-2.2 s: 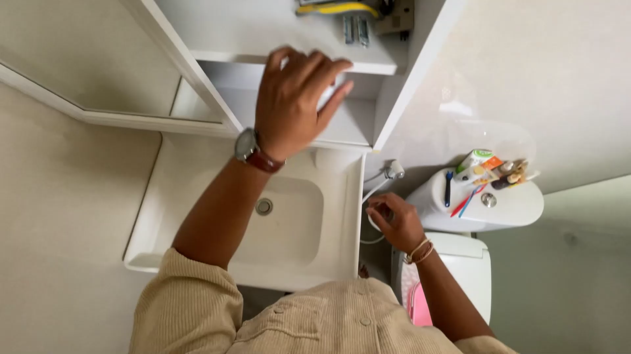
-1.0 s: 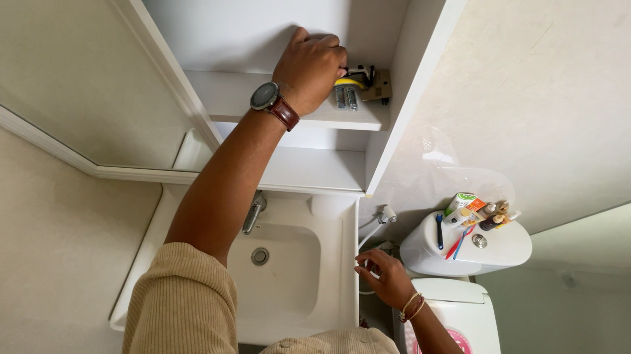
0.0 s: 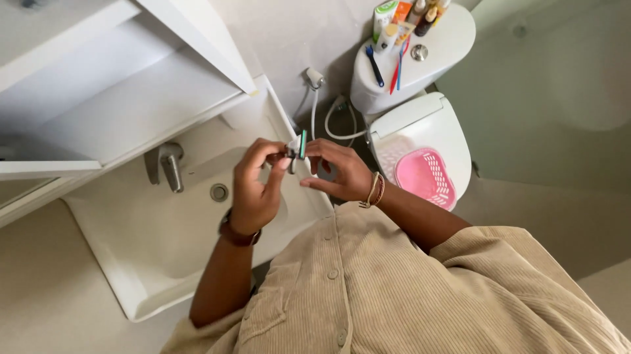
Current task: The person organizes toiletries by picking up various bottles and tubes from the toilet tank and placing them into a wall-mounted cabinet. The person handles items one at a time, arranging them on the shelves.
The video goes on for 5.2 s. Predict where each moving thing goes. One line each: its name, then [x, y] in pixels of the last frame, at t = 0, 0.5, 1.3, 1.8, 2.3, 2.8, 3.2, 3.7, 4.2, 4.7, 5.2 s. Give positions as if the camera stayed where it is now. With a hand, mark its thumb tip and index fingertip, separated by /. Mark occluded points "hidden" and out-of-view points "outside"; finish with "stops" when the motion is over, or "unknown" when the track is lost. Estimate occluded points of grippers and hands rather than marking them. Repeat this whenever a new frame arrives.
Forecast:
black and silver razor with green strip: [298, 152] [353, 102] [376, 67] stops
left hand: [288, 156]/[290, 149] [332, 154]/[330, 142] [337, 164]/[336, 156] [337, 164]/[336, 156] [338, 165]/[336, 157] [338, 165]/[336, 159] [321, 163]/[319, 153] [217, 125]/[217, 113] outside outside outside
right hand: [301, 182]/[300, 158] [352, 121]/[357, 114] [381, 78]/[387, 74] [386, 79]/[388, 75] [387, 78]/[388, 74] [363, 89]/[363, 85] [328, 125]/[323, 116] [282, 124]/[273, 117] [250, 137]/[238, 128] [255, 139]/[247, 132] [272, 148]/[265, 140]

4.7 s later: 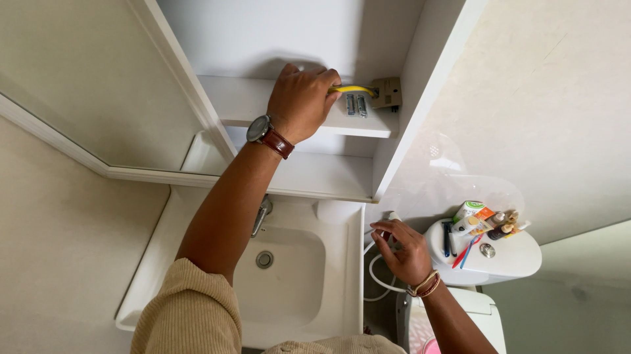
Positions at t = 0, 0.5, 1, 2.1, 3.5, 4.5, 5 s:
yellow razor with cardboard backing: [359, 89] [344, 109] [402, 260] [511, 259] [510, 249] stops
left hand: [337, 94]/[334, 92] [315, 120]/[318, 115] [396, 269]/[400, 269] [442, 301]/[439, 295] [446, 306]/[446, 298] [354, 162]/[356, 145] [351, 113]/[348, 82]
right hand: [375, 234]/[374, 227] [383, 246]/[380, 239] [396, 276]/[400, 269] [497, 265]/[497, 268] [484, 263]/[490, 265] [365, 249]/[367, 242] [374, 253]/[375, 249]

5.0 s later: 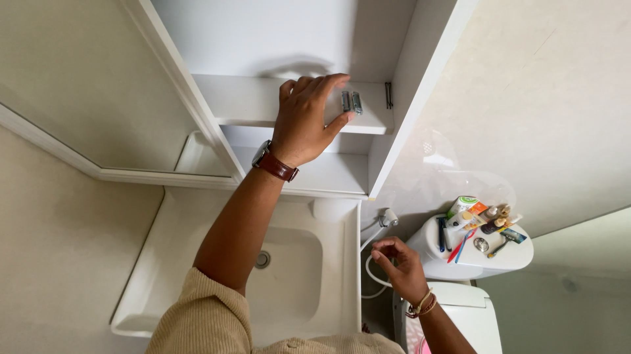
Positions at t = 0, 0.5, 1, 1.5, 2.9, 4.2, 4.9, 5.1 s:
small gray razor cartridge: [346, 101] [343, 100] [335, 101] [357, 146] [492, 249] [490, 239] stops
left hand: [350, 114]/[346, 83] [346, 112]/[345, 79] [344, 110]/[317, 65] [361, 179]/[354, 152] [442, 303]/[447, 281] [434, 295]/[438, 275] [362, 204]/[366, 185] [347, 144]/[349, 120]
right hand: [374, 253]/[374, 249] [372, 255]/[371, 249] [374, 255]/[375, 250] [388, 263]/[390, 258] [489, 249]/[490, 255] [447, 249]/[450, 244] [367, 201]/[368, 193] [360, 171]/[363, 160]

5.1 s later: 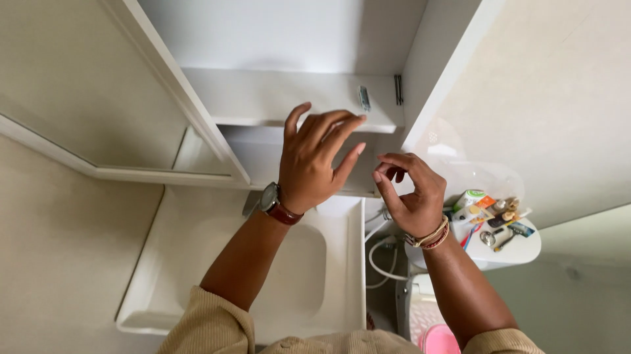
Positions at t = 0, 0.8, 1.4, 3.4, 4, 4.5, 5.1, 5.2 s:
small gray razor cartridge: [364, 98] [364, 96] [391, 155] hidden hidden hidden [507, 226] [507, 226]
left hand: [364, 142]/[367, 117] [368, 110]/[358, 86] [392, 172]/[382, 142] [447, 276]/[450, 252] [450, 277]/[452, 257] [447, 279]/[447, 263] [385, 269]/[387, 253] [373, 257]/[375, 241]
right hand: [376, 170]/[380, 158] [374, 167]/[377, 152] [396, 199]/[396, 190] unknown

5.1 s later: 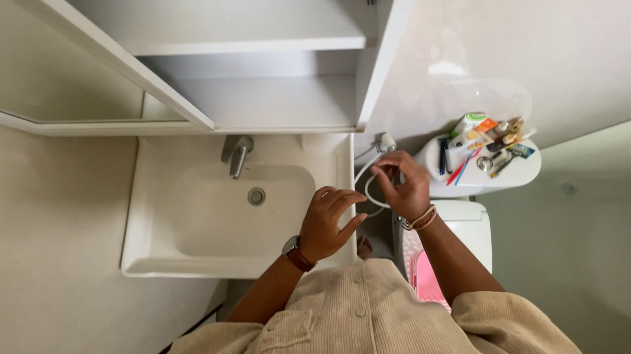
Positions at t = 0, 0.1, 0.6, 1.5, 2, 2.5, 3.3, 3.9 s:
thin black hairpin: outside outside outside outside outside outside [375, 116] [472, 177]
left hand: [365, 213]/[366, 196] [351, 203]/[352, 186] [307, 88]/[291, 71] [312, 85]/[290, 68] [311, 83]/[288, 67] [310, 82]/[287, 68] [327, 109]/[294, 73] [393, 226]/[391, 209]
right hand: [373, 165]/[377, 163] [356, 159]/[360, 154] [309, 20]/outside [305, 17]/outside [305, 22]/outside [305, 31]/[330, 2] [397, 130]/[385, 126] [471, 184]/[472, 185]

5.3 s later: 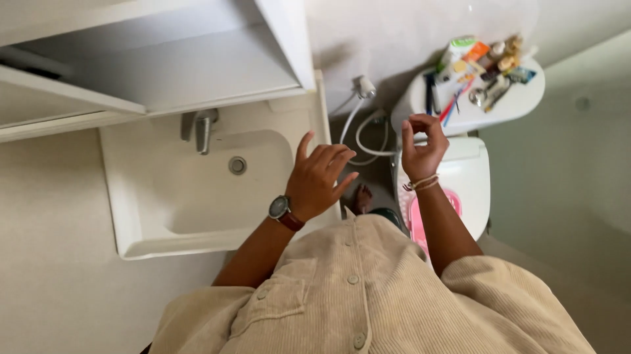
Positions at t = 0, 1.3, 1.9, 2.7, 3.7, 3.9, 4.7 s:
thin black hairpin: hidden outside outside [352, 110] [425, 148] [462, 119] hidden
left hand: [359, 172]/[353, 152] [282, 12]/outside outside [332, 144]/[339, 136] [417, 164]/[424, 157] [405, 168]/[412, 171] [404, 186]/[406, 181]
right hand: [410, 120]/[412, 118] [297, 107]/[297, 98] [296, 107]/[294, 99] [368, 113]/[355, 120] [415, 152]/[410, 154] [452, 125]/[450, 126] [460, 107]/[459, 106]

